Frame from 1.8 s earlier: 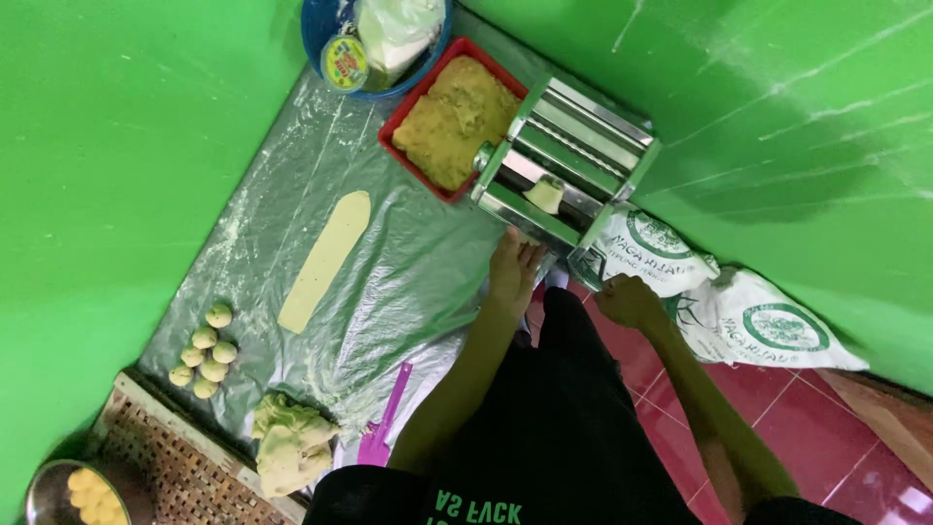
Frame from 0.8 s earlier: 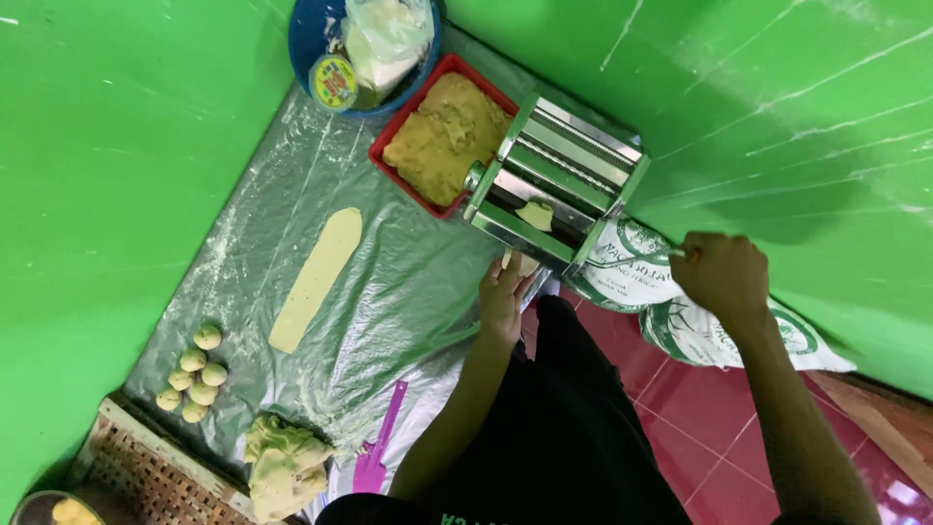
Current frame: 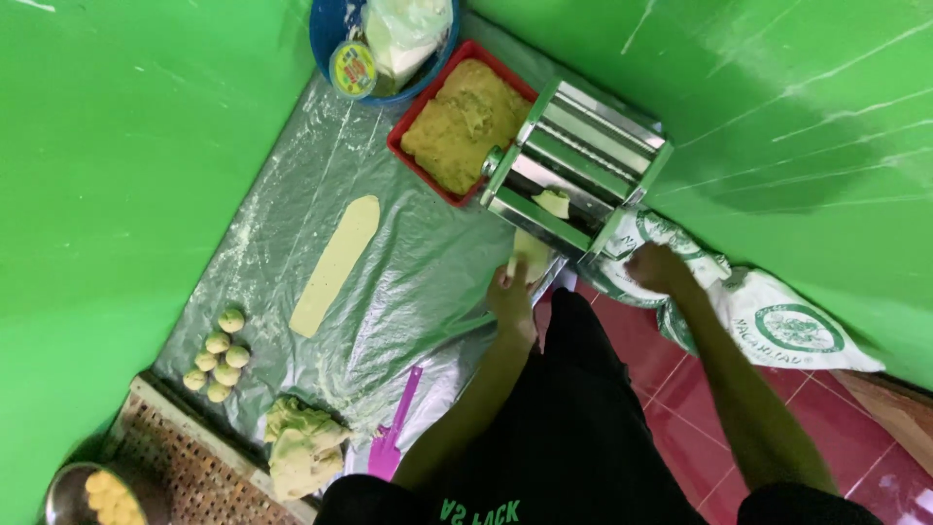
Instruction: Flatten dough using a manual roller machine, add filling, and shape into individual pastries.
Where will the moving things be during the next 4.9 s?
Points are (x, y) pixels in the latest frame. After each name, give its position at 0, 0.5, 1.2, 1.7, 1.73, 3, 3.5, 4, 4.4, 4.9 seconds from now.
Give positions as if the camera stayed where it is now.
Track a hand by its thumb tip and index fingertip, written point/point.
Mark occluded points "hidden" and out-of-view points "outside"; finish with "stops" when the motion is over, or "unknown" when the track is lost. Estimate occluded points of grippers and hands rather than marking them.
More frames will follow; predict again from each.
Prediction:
flat dough strip: (534, 248) (514, 263) (517, 260) (509, 269) (510, 269) (504, 271) (508, 269) (508, 272) (510, 271) (500, 279)
roller machine crank with orange handle: (636, 264) (610, 324) (696, 262) (672, 232) (666, 236) (625, 336) (711, 262) (689, 225) (645, 249) (614, 329)
left hand: (521, 257)/(513, 264) (502, 279)/(499, 286) (493, 291)/(496, 293) (490, 284)/(480, 297) (490, 285)/(479, 298) (487, 297)/(475, 295) (487, 310)/(477, 298) (488, 315)/(482, 304) (481, 307)/(473, 305) (472, 314)/(464, 313)
right hand: (628, 267)/(637, 273) (593, 326)/(623, 344) (700, 266)/(703, 273) (667, 246)/(674, 249) (661, 246)/(670, 250) (611, 343)/(646, 363) (701, 272)/(718, 289) (690, 237)/(697, 242) (645, 256)/(652, 265) (599, 338)/(626, 349)

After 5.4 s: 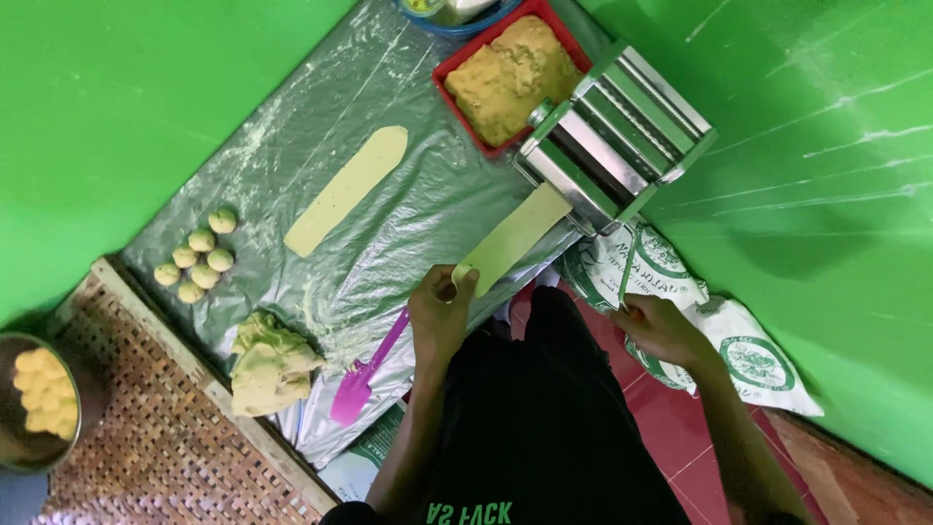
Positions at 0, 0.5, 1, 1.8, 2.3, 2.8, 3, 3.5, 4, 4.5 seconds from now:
flat dough strip: (512, 238) (491, 252) (528, 246) (443, 288) (388, 235) stops
roller machine crank with orange handle: (624, 306) (675, 276) (687, 218) (725, 237) stops
clear plastic cup with yellow lid: (420, 4) (420, 4) (420, 4) (420, 4) (420, 4) (420, 4) (420, 4) (420, 4) (420, 4) outside
left hand: (477, 274)/(469, 275) (455, 286)/(452, 290) (480, 271)/(478, 276) (395, 329)/(398, 330) (338, 285)/(340, 287) (326, 281)/(331, 281) (328, 280)/(329, 283) (329, 285)/(313, 284) (424, 257)/(419, 253) (461, 229)/(453, 217)
right hand: (608, 310)/(633, 330) (653, 282)/(683, 301) (673, 227)/(690, 228) (505, 205)/(486, 223) (446, 157)/(441, 166) (446, 145)/(448, 152) (450, 140)/(452, 144) (467, 150)/(468, 136) (449, 49)/outside (426, 13)/outside

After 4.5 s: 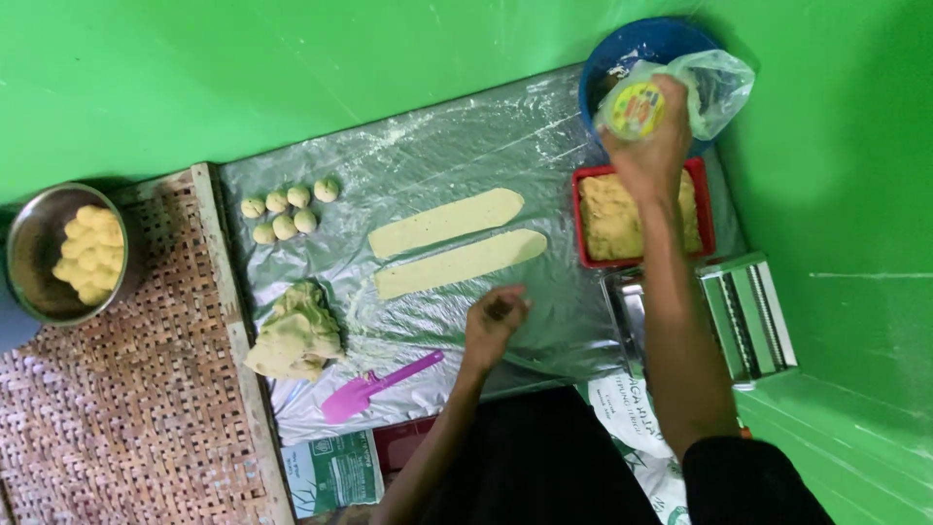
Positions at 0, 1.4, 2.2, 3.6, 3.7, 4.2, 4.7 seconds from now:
clear plastic cup with yellow lid: (636, 109) (563, 305) (584, 318) (690, 317) (692, 314) (682, 310) (698, 341)
left hand: (529, 307)/(526, 291) (563, 326)/(553, 282) (585, 354)/(602, 302) (704, 340)/(697, 304) (707, 338)/(698, 299) (713, 340)/(697, 308) (716, 377)/(706, 329)
right hand: (604, 129)/(651, 77) (632, 321)/(580, 303) (656, 324)/(606, 333) (750, 336)/(702, 319) (754, 332)/(711, 322) (713, 328)/(705, 324) (739, 345)/(709, 336)

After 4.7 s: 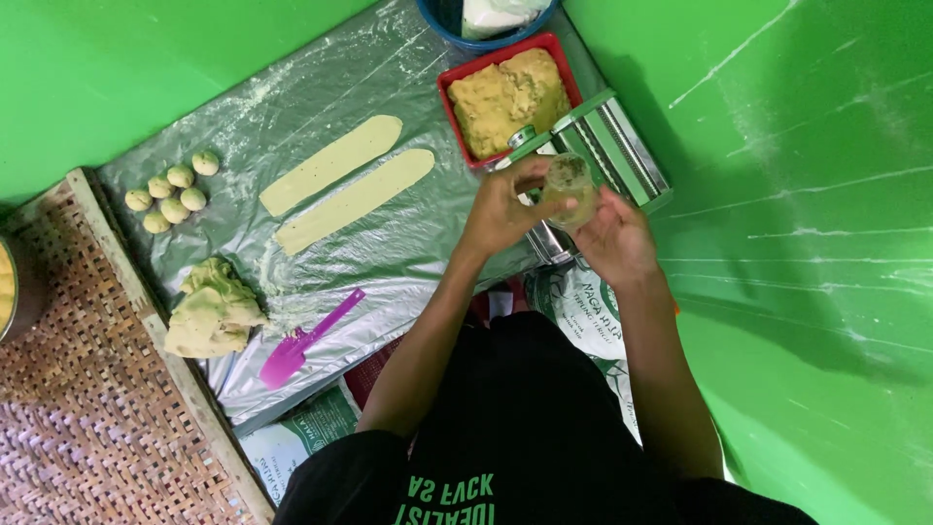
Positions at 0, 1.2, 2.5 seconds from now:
clear plastic cup with yellow lid: (569, 190) (542, 185) (493, 176)
left hand: (578, 208)/(561, 169) (546, 192)/(537, 163) (484, 181)/(478, 166)
right hand: (612, 184)/(584, 186) (581, 233)/(575, 223) (555, 256)/(548, 199)

